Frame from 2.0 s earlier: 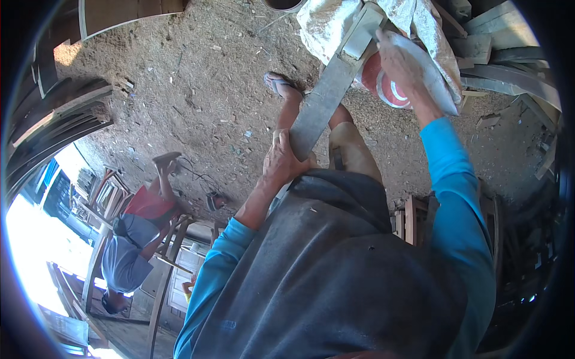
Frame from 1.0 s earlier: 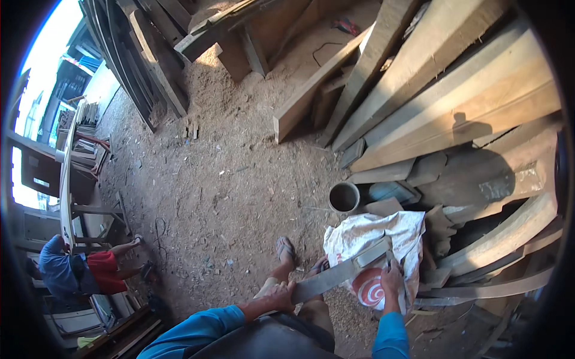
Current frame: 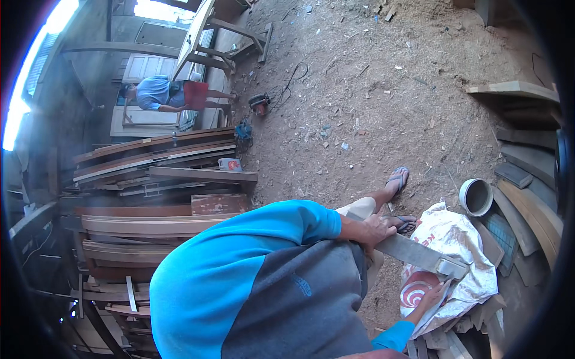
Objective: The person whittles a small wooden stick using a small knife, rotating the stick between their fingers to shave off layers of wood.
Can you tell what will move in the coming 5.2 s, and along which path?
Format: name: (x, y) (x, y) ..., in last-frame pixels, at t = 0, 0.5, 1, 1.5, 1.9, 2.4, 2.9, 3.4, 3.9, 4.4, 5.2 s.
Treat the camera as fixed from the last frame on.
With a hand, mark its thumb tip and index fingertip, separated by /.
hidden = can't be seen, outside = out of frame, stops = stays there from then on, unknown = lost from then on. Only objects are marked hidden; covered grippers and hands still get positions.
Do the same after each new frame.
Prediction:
metal scraper with wooden handle: (445, 282) (446, 279) (447, 272) (455, 279) (441, 269) (453, 279) (450, 276) (444, 270) (459, 277) (449, 272) (460, 273)
left hand: (369, 251)/(390, 231) (369, 244)/(390, 223) stops
right hand: (444, 282)/(450, 280) (439, 281)/(448, 276) (439, 275)/(448, 269) (451, 280)/(458, 277) (433, 274)/(437, 271) (446, 278)/(453, 275) (443, 278)/(449, 274) (441, 272)/(447, 270) (454, 277)/(461, 277) (448, 273)/(452, 272) (456, 274)/(462, 271)

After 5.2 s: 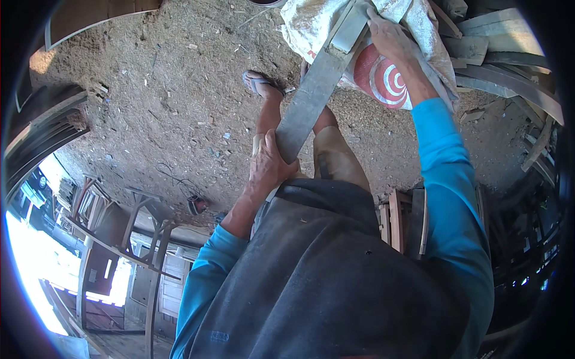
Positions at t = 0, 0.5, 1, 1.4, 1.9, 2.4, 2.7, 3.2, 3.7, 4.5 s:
metal scraper with wooden handle: (370, 13) (377, 14) (373, 33) (369, 39) (358, 29) (361, 27) (362, 28) (379, 20) (372, 42) (353, 35)
long grey wooden plank: (315, 92) (316, 89) (305, 98) stops
left hand: (296, 161)/(270, 129) (295, 162)/(268, 129) (281, 175)/(256, 141) (279, 177)/(255, 147) (280, 176)/(257, 146) (282, 175)/(258, 144) stops
right hand: (370, 21)/(370, 10) (378, 21)/(376, 10) (378, 39)/(371, 39) (366, 45)/(368, 30) (357, 41)/(352, 26) (361, 40)/(357, 22) (364, 42)/(358, 25) (375, 23)/(379, 6) (379, 40)/(365, 48) (355, 44)/(353, 34)

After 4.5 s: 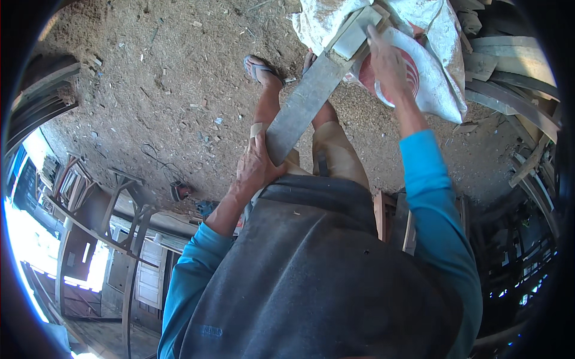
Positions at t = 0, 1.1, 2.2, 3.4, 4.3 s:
metal scraper with wooden handle: (371, 32) (395, 19) (383, 26) (384, 29) (399, 24)
long grey wooden plank: (313, 92) (309, 101) (322, 93) (312, 114) (313, 105)
left hand: (285, 163)/(259, 129) (293, 160)/(277, 131) (293, 163)/(273, 132) (308, 164)/(286, 135) (305, 160)/(282, 127)
right hand: (372, 42)/(370, 32) (397, 35)/(393, 20) (384, 38)/(380, 22) (385, 30)/(382, 17) (397, 35)/(395, 20)

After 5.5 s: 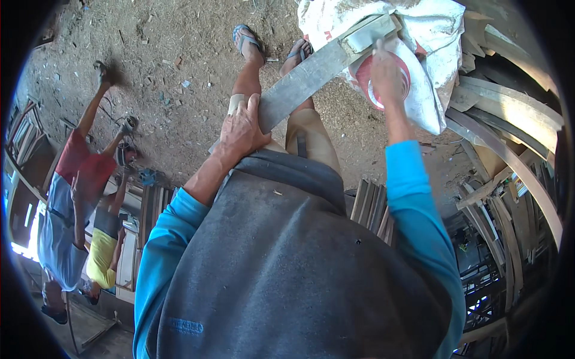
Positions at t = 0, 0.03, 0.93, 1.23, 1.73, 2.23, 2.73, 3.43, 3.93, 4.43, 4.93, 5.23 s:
metal scraper with wooden handle: (379, 45) (374, 46) (398, 38) (393, 44) (386, 43) (376, 46) (393, 34) (401, 39) (367, 46) (398, 38) (390, 31) (320, 86)
left hand: (267, 133)/(254, 95) (267, 132)/(254, 94) (267, 133)/(256, 95) (267, 131)/(255, 92) (266, 131)/(254, 94) (268, 130)/(254, 93) (267, 130)/(254, 93) (267, 129)/(255, 94) (267, 130)/(254, 92) (267, 127)/(255, 91) (267, 127)/(254, 90) (273, 114)/(259, 83)
right hand: (378, 49)/(382, 41) (378, 51)/(381, 42) (390, 46)/(391, 40) (387, 50)/(391, 42) (384, 50)/(388, 42) (376, 52)/(378, 48) (386, 43)/(390, 36) (394, 42)/(397, 34) (374, 49)/(375, 40) (387, 44)/(391, 36) (393, 34)/(387, 35) (326, 90)/(315, 90)

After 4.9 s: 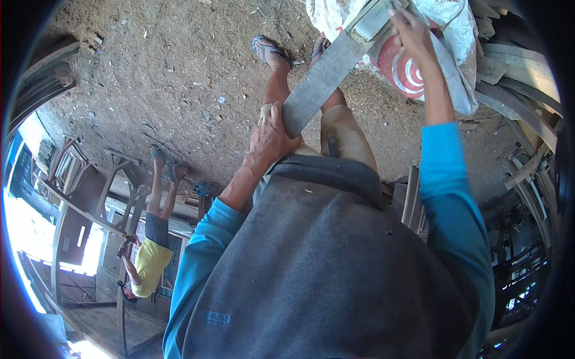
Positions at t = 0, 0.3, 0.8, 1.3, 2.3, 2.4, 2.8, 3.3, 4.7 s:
metal scraper with wooden handle: (395, 13) (337, 89) (292, 115) (287, 111) (303, 110) (303, 110) (376, 63) (385, 38) (387, 32)
long grey wooden plank: (326, 74) (330, 73) (315, 86) (315, 86) (315, 86) (315, 86) (323, 76) (337, 72) (341, 69)
left hand: (298, 135)/(279, 102) (298, 124)/(281, 96) (259, 99)/(288, 103) (263, 101)/(288, 101) (280, 102)/(289, 104) (280, 102)/(290, 103) (310, 124)/(289, 93) (315, 135)/(293, 98) (316, 136)/(293, 103)
right hand: (398, 15)/(394, 17) (343, 92)/(334, 94) (307, 123)/(299, 112) (300, 120)/(289, 107) (308, 122)/(308, 104) (309, 123)/(311, 107) (367, 79)/(367, 68) (389, 50)/(392, 33) (394, 37)/(391, 25)

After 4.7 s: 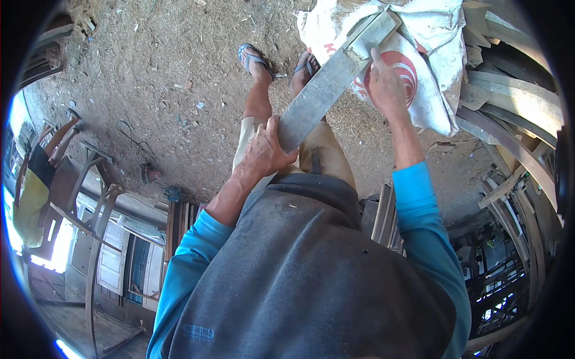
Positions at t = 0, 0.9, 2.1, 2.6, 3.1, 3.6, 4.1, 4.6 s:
metal scraper with wooden handle: (374, 52) (393, 33) (377, 43) (386, 40) (390, 38) (392, 35) (374, 48) (412, 42)
right hand: (380, 58)/(379, 46) (392, 47)/(391, 36) (381, 54)/(381, 41) (385, 49)/(385, 35) (391, 50)/(393, 36) (385, 48)/(386, 36) (382, 54)/(383, 41) (401, 42)/(404, 28)

